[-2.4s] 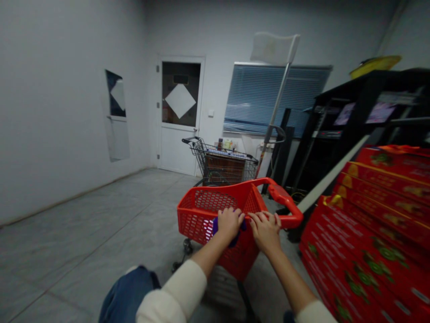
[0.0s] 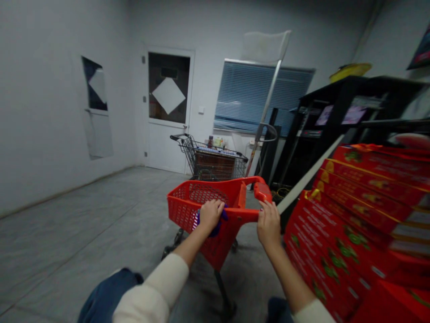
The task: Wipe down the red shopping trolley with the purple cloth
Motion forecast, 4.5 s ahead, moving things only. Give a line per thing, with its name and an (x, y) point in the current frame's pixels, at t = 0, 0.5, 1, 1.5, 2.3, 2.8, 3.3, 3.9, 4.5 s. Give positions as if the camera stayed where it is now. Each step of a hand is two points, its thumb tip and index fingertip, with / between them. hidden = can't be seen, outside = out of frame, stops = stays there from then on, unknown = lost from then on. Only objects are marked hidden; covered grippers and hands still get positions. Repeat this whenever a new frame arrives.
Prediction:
red shopping trolley: (214, 215) (213, 215) (214, 211) (213, 209) (219, 208) (223, 209) (225, 209) (225, 210) (228, 212)
purple cloth: (212, 223) (225, 226) (223, 223) (221, 222) (227, 223) (220, 223) (212, 221) (193, 218) (194, 217)
left hand: (224, 203)/(222, 207) (237, 206)/(236, 208) (237, 205)/(235, 207) (234, 202)/(232, 205) (238, 203)/(236, 205) (229, 200)/(228, 205) (220, 196)/(220, 201) (219, 196)/(217, 201) (220, 196)/(218, 198)
right hand: (263, 210)/(259, 200) (261, 212)/(257, 202) (255, 210)/(254, 198) (252, 207)/(250, 195) (248, 205)/(249, 194) (242, 206)/(246, 195) (250, 201)/(251, 191) (238, 202)/(243, 192) (243, 200)/(240, 192)

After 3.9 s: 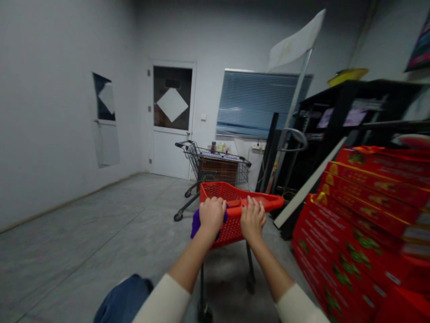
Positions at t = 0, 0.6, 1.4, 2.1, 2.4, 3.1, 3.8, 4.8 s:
purple cloth: (200, 223) (201, 222) (209, 214) (208, 208) (206, 205) (205, 205) (210, 200) (206, 196)
left hand: (225, 201)/(223, 206) (226, 200)/(224, 203) (236, 200)/(232, 201) (233, 197)/(230, 199) (230, 193)/(226, 194) (230, 198)/(228, 195) (240, 199)/(238, 195) (227, 195)/(224, 190)
right hand: (244, 207)/(248, 196) (248, 205)/(245, 197) (243, 206)/(239, 197) (250, 207)/(246, 199) (246, 207)/(243, 199) (248, 209)/(244, 201) (254, 208)/(249, 203) (254, 211)/(248, 203)

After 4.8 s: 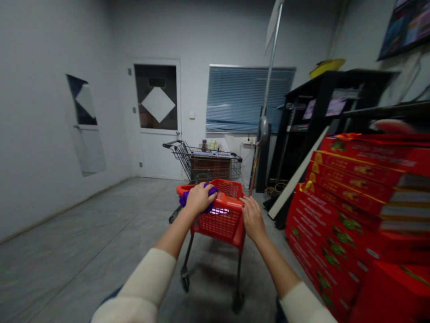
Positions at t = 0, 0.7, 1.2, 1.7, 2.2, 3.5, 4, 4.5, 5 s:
purple cloth: (196, 196) (197, 200) (198, 200) (207, 205) (202, 205) (179, 211) (168, 211) (174, 218) (174, 214)
left hand: (217, 193)/(214, 188) (217, 197)/(214, 192) (216, 198)/(213, 194) (220, 204)/(219, 198) (218, 208)/(217, 199) (198, 206)/(196, 196) (188, 206)/(185, 198) (192, 220)/(196, 211) (199, 216)/(198, 208)
right hand: (244, 207)/(239, 199) (243, 207)/(237, 197) (237, 210)/(239, 197) (233, 204)/(232, 196) (224, 205)/(224, 196) (211, 210)/(206, 201) (214, 209)/(209, 207) (208, 214)/(203, 208) (213, 215)/(210, 211)

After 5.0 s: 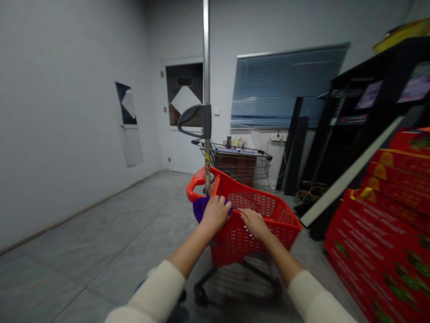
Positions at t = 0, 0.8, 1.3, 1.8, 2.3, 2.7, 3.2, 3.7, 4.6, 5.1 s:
red shopping trolley: (245, 223) (244, 221) (243, 220) (242, 219) (241, 218) (237, 220) (233, 218) (232, 217) stops
purple cloth: (205, 208) (216, 211) (211, 209) (213, 210) (216, 215) (207, 210) (222, 218) (217, 216) (229, 223) (212, 214)
left hand: (229, 213)/(228, 206) (241, 214)/(234, 207) (235, 208)/(230, 203) (237, 208)/(232, 204) (241, 212)/(236, 208) (230, 207)/(225, 203) (243, 216)/(240, 210) (241, 213)/(236, 209) (254, 217)/(248, 214) (235, 208)/(230, 205)
right hand: (243, 214)/(238, 209) (246, 215)/(243, 216) (246, 216)/(243, 211) (256, 218)/(254, 217) (254, 219)/(252, 217) (261, 223)/(263, 227) (256, 223)/(256, 223) (255, 223)/(252, 218) (265, 228)/(260, 225) (266, 228)/(262, 226)

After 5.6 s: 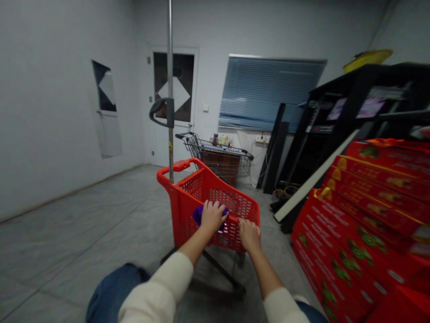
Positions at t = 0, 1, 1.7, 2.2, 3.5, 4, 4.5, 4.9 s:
purple cloth: (204, 215) (204, 217) (207, 223) (208, 227) (199, 218) (199, 226) (184, 224) (193, 232)
left hand: (228, 212)/(224, 209) (224, 214)/(221, 210) (225, 219)/(223, 213) (229, 228)/(227, 221) (214, 216)/(214, 210) (215, 227)/(216, 220) (202, 221)/(202, 215) (216, 224)/(214, 221)
right hand: (241, 222)/(238, 220) (238, 226)/(233, 225) (234, 230)/(232, 232) (236, 230)/(233, 223) (227, 232)/(227, 227) (232, 223)/(232, 221) (224, 224)/(222, 223) (225, 224)/(221, 223)

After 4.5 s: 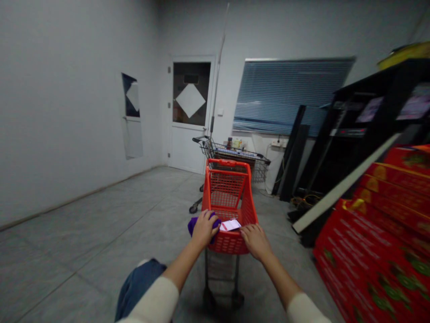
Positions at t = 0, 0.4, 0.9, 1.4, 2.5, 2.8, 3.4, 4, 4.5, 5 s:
red shopping trolley: (228, 206) (230, 206) (230, 206) (233, 206) (231, 206) (231, 206) (232, 207) (236, 207) (235, 207) (239, 209)
purple cloth: (201, 227) (209, 235) (195, 229) (205, 236) (196, 226) (206, 235) (199, 231) (209, 233) (202, 235) (195, 223)
left hand: (219, 225)/(219, 219) (233, 230)/(230, 226) (214, 221)/(212, 218) (228, 227)/(224, 225) (215, 221)/(212, 218) (228, 226)/(225, 223) (219, 222)/(217, 219) (225, 229)/(223, 224) (221, 228)/(218, 225) (211, 216)/(209, 214)
right hand: (241, 231)/(238, 230) (242, 230)/(237, 229) (233, 232)/(230, 230) (240, 231)/(236, 227) (240, 230)/(236, 225) (239, 230)/(237, 225) (240, 230)/(237, 225) (236, 234)/(233, 229) (234, 226)/(234, 216) (234, 227)/(234, 219)

